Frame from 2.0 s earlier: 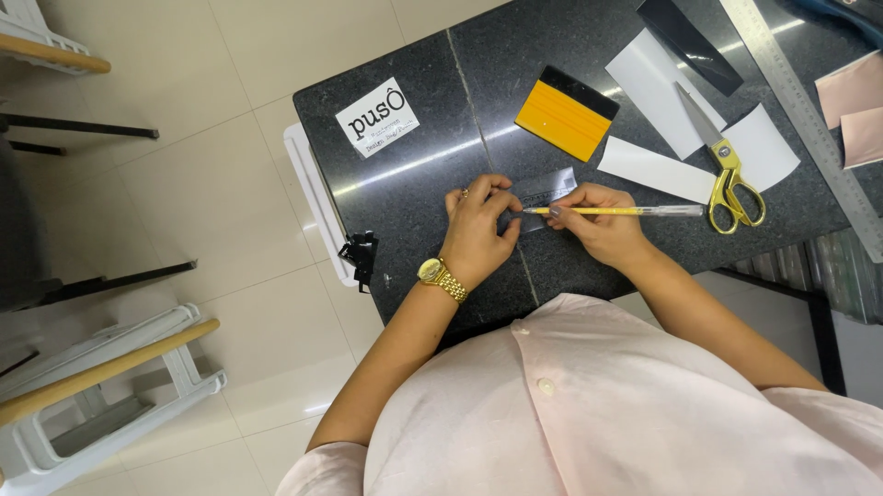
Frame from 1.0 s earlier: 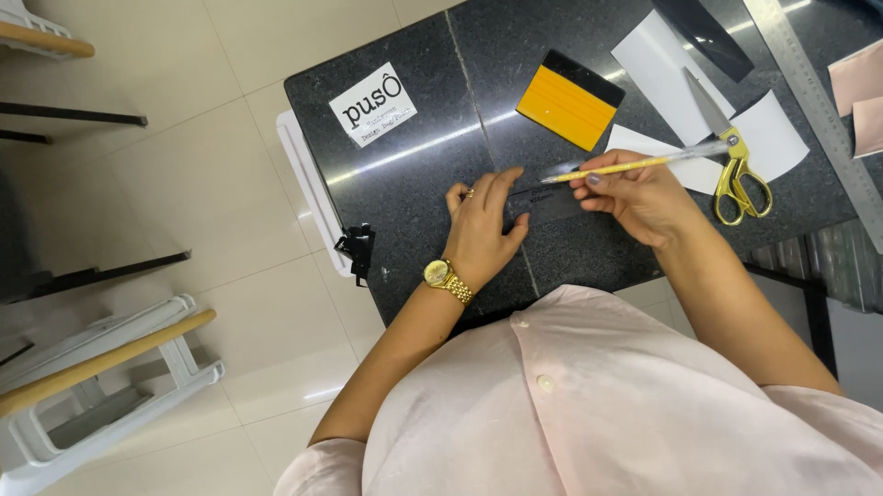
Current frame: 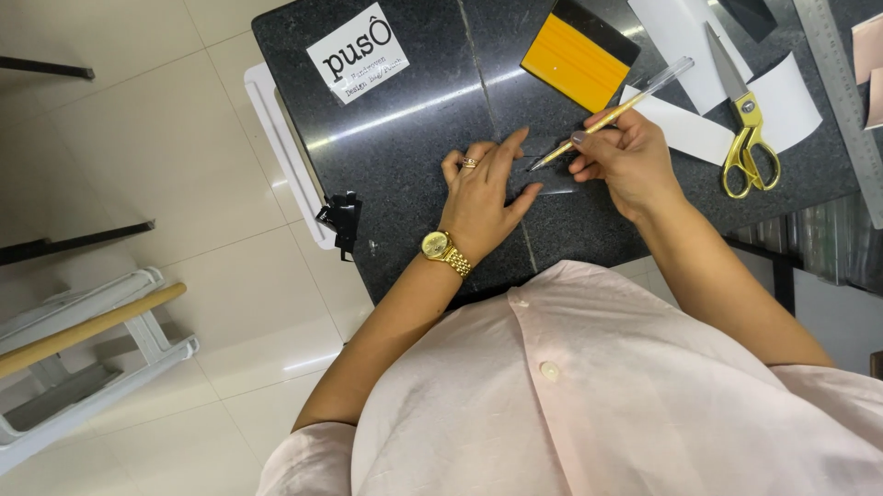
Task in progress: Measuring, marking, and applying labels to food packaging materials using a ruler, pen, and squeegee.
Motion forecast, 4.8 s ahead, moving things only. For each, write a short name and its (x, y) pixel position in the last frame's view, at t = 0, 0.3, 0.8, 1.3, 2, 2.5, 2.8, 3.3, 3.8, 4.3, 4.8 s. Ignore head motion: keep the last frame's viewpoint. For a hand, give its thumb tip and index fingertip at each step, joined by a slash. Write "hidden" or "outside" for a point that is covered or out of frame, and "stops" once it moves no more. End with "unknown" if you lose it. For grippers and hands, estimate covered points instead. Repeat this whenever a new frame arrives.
yellow weeding pen: (611, 116) (608, 117) (612, 117) (668, 132) (631, 163) (631, 163) (637, 184) (623, 199) (621, 200) (649, 179) (620, 165)
clear transfer film with black lettering: (549, 168) (550, 169) (550, 169) (556, 165) (558, 159) (557, 158) (555, 157) (557, 153) (558, 152) (554, 155) (542, 156)
left hand: (536, 186)/(525, 131) (535, 186)/(524, 131) (536, 186)/(523, 132) (538, 185)/(524, 134) (538, 185)/(524, 138) (538, 183)/(524, 138) (539, 183)/(525, 140) (539, 184)/(525, 156) (541, 181)/(526, 169) stops
right hand: (575, 138)/(586, 125) (572, 139)/(583, 127) (572, 140)/(585, 128) (630, 123)/(643, 123) (570, 161)/(582, 160) (573, 161)/(585, 159) (576, 178)/(583, 172) (559, 185)/(569, 178) (557, 185)/(567, 180) (593, 160)/(601, 155) (572, 133)/(574, 123)

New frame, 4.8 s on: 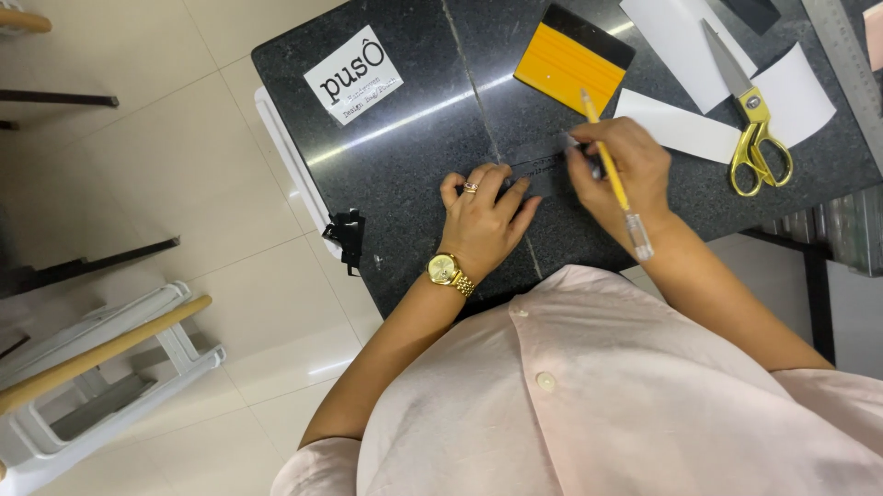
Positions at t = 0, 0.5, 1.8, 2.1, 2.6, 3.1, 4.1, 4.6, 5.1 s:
yellow weeding pen: (614, 176) (585, 178) (610, 178) (679, 142) (684, 34) (663, 75) stops
clear transfer film with black lettering: (538, 168) (532, 168) (553, 183) (570, 190) (570, 207) (562, 220) stops
narrow white backing strip: (676, 127) (676, 127) (676, 127) (676, 127) (676, 127) (663, 127) (529, 210) (519, 192) (517, 191)
left hand: (536, 199)/(526, 184) (536, 199)/(526, 183) (529, 197)/(524, 179) (529, 198)/(520, 159) (525, 210)/(509, 176) (511, 224)/(509, 216) (468, 224)/(472, 206) (457, 200)/(450, 181) (452, 196)/(446, 175)
right hand: (567, 144)/(568, 134) (541, 161)/(544, 143) (565, 177)/(572, 139) (612, 140)/(613, 101) (692, 59)/(715, 75) (724, 152)/(706, 144) (585, 209)/(592, 189) (582, 184)/(603, 157) (578, 185)/(599, 160)

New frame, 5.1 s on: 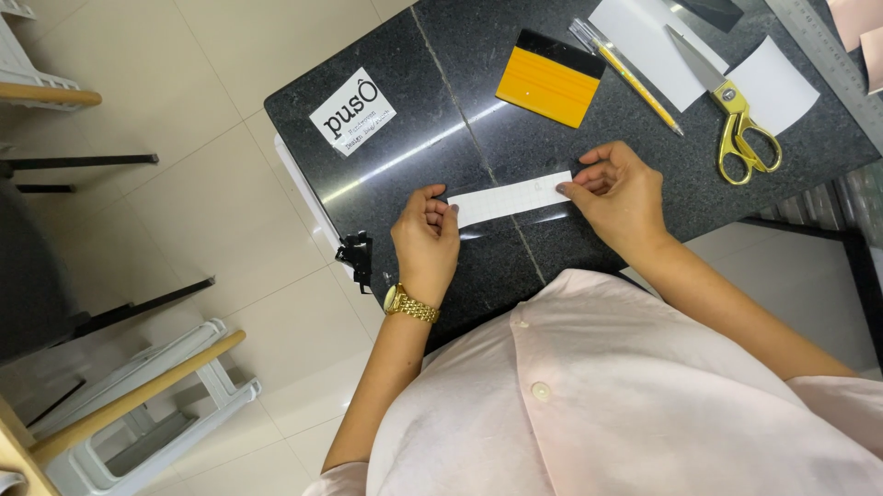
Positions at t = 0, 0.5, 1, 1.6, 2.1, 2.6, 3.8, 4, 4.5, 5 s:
clear transfer film with black lettering: (516, 216) (522, 223) (520, 229) (521, 265) (461, 309) (485, 195) (469, 197) (473, 196) (483, 197) (488, 200)
narrow white backing strip: (510, 200) (517, 206) (519, 211) (509, 247) (477, 275) (496, 180) (483, 192) (486, 189) (492, 186) (499, 192)
orange and black squeegee: (550, 79) (550, 79) (550, 79) (541, 83) (566, 102) (566, 130) (518, 138) (522, 123) (549, 57) (554, 85)
left hand: (448, 209)/(442, 191) (480, 224)/(474, 191) (529, 262)/(501, 201) (501, 329)/(490, 265) (455, 287)/(462, 292) (501, 208)/(474, 189) (481, 234)/(460, 220) (481, 234)/(459, 219) (481, 230)/(464, 215) (518, 230)/(497, 208)
right hand: (567, 189)/(584, 164) (550, 199)/(545, 178) (535, 255)/(536, 197) (538, 126)/(552, 50) (556, 151)/(597, 64) (551, 147)/(591, 89) (506, 164)/(523, 107) (506, 153)/(529, 84) (537, 77)/(574, 8) (525, 201)/(526, 188)

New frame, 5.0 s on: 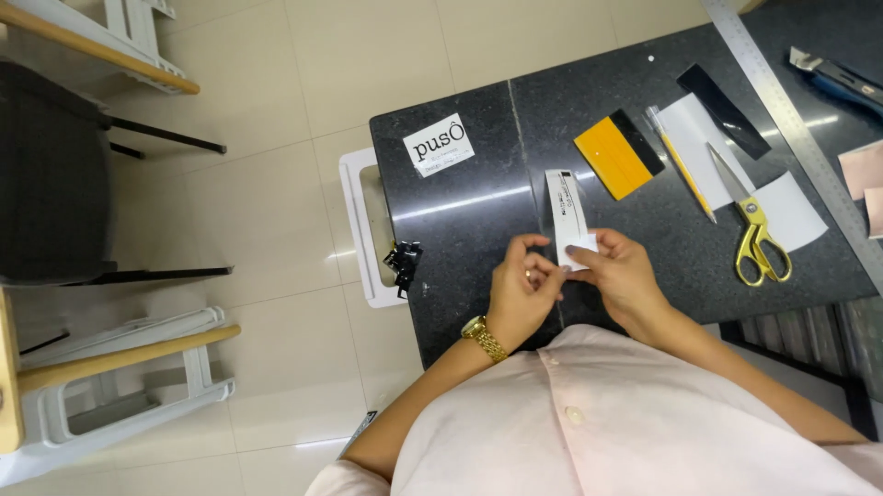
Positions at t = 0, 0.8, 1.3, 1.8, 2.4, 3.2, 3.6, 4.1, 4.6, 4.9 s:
clear transfer film with black lettering: (567, 218) (630, 157) (646, 142) (370, 181) (51, 225) outside outside outside outside hidden
narrow white backing strip: (568, 220) (633, 158) (648, 142) (371, 180) (51, 225) outside outside outside outside hidden
white pusÔ label: (437, 145) (453, 146) (425, 152) (264, 240) outside outside outside outside hidden hidden
left hand: (562, 269)/(548, 246) (481, 159)/(410, 145) (458, 168)/(379, 128) (259, 252)/(238, 233) (14, 338)/outside outside outside outside (106, 236)/(118, 245) (274, 314)/(280, 318)
right hand: (570, 250)/(572, 240) (670, 171)/(667, 161) (679, 148)/(681, 147) unknown

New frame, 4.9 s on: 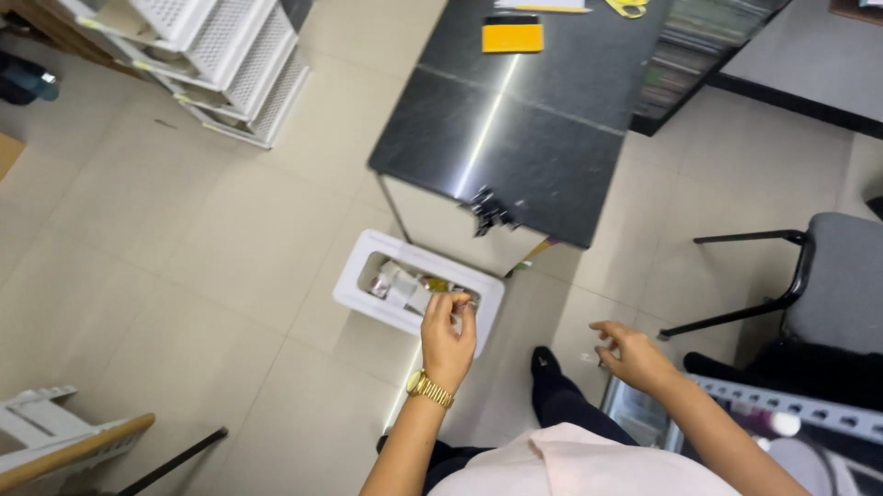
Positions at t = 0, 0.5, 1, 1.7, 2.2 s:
left hand: (462, 312)/(469, 308) (588, 184)/(595, 180) (549, 113)/(529, 91) outside outside
right hand: (599, 354)/(590, 331) (794, 182)/(791, 175) (729, 25)/(720, 17) outside outside

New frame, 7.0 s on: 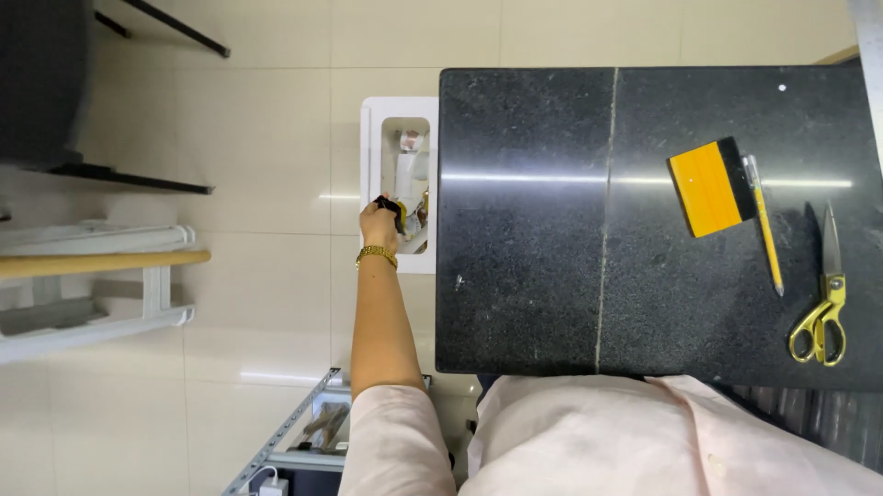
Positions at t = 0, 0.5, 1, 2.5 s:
left hand: (392, 203)/(389, 194) (396, 209)/(394, 199) (391, 220)/(386, 218) (391, 212)/(392, 217)

